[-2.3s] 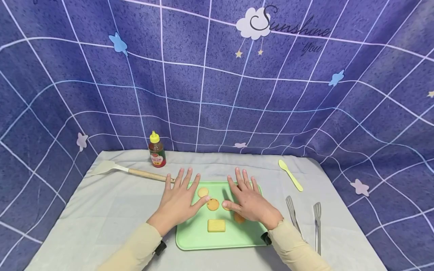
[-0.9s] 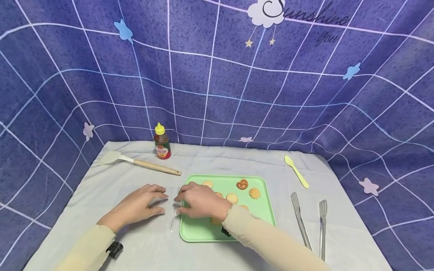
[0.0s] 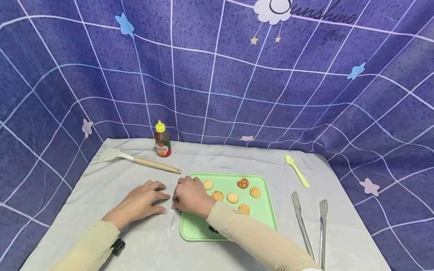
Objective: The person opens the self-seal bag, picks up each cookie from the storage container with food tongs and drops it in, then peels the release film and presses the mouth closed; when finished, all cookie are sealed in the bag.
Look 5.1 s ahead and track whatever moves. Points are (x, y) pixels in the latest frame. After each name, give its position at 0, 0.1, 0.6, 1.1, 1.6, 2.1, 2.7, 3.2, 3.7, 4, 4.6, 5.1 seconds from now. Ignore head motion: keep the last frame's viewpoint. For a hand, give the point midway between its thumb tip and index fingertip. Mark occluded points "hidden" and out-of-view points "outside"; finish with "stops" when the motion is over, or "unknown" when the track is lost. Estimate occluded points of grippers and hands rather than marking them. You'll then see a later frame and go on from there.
clear self-seal plastic bag: (159, 209) (159, 209) (160, 206) (161, 204) (161, 202) stops
metal food tongs: (313, 228) (313, 228) (313, 228) (313, 228) (313, 228) (313, 228) (311, 227) (307, 220) (305, 218) (300, 213) (266, 197) (236, 189)
left hand: (163, 205) (164, 205) (161, 200) (156, 191) (158, 193) (157, 197) (160, 194) stops
right hand: (168, 205) (168, 205) (168, 205) (168, 206) (176, 193) (278, 199) (308, 220) (304, 224) (303, 221) (299, 218) (265, 201) (235, 191)

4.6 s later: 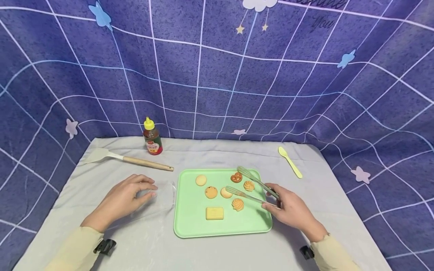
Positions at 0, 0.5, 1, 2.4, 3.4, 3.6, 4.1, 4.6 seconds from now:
metal food tongs: (258, 191) (227, 185) (222, 185) (226, 190) (196, 200) (190, 200) (189, 200) (214, 198)
pale round cookie: (201, 180) (201, 180) (201, 180) (201, 185) (170, 203) (163, 204) stops
right hand: (259, 194) (228, 186) (223, 187) (228, 189) (201, 200) (195, 200) (195, 200) (220, 200)

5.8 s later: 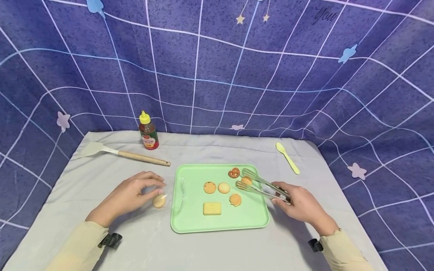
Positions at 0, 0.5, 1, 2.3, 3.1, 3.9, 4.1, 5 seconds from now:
metal food tongs: (264, 189) (263, 186) (259, 182) (254, 182) (253, 181) (249, 182) (249, 182) (202, 195)
brown pretzel-shaped cookie: (234, 173) (234, 173) (234, 173) (231, 174) (226, 174) (226, 175) (225, 175) (174, 195)
right hand: (267, 192) (266, 190) (261, 185) (256, 184) (256, 185) (251, 185) (251, 186) (206, 196)

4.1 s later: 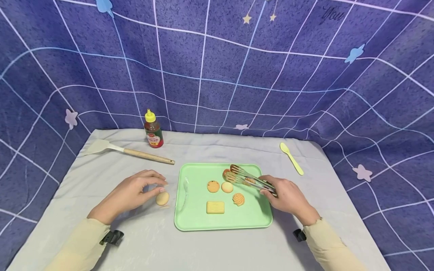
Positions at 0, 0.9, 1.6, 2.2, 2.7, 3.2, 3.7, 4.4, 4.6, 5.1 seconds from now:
metal food tongs: (252, 181) (206, 193) (187, 194) (211, 192) (261, 188) (274, 188) (276, 192) (278, 190) (275, 189) (270, 189)
brown pretzel-shaped cookie: (229, 175) (178, 193) (162, 196) stops
right hand: (254, 185) (210, 194) (191, 194) (216, 193) (262, 192) (277, 192) (279, 196) (281, 193) (279, 193) (274, 193)

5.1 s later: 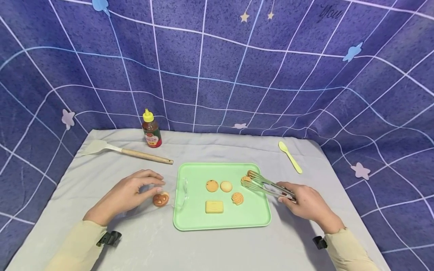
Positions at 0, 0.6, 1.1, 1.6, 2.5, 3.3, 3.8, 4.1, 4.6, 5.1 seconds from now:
metal food tongs: (269, 187) (264, 187) (233, 189) (201, 193) (184, 196) (257, 198) (266, 203) (269, 198) (270, 193) (265, 196)
golden swirl cookie: (246, 181) (237, 181) (205, 186) (175, 196) (153, 204) stops
golden swirl cookie: (237, 198) (237, 198) (237, 198) (237, 198) (237, 198) (237, 198) (237, 197) (238, 194) (238, 189) (239, 190)
right hand: (273, 192) (266, 191) (236, 192) (206, 193) (187, 195) (259, 201) (269, 206) (272, 201) (273, 197) (268, 199)

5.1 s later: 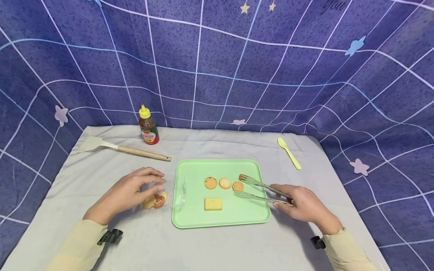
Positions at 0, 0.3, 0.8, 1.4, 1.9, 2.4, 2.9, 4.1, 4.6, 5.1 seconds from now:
metal food tongs: (264, 193) (263, 193) (263, 192) (258, 192) (257, 192) (256, 193) (253, 192) (189, 192) (193, 190) (231, 184)
golden swirl cookie: (238, 187) (237, 186) (237, 187) (232, 188) (232, 188) (230, 189) (227, 189) (162, 196) stops
right hand: (268, 196) (267, 196) (266, 196) (262, 194) (261, 195) (260, 195) (257, 195) (194, 191) (199, 191) (232, 187)

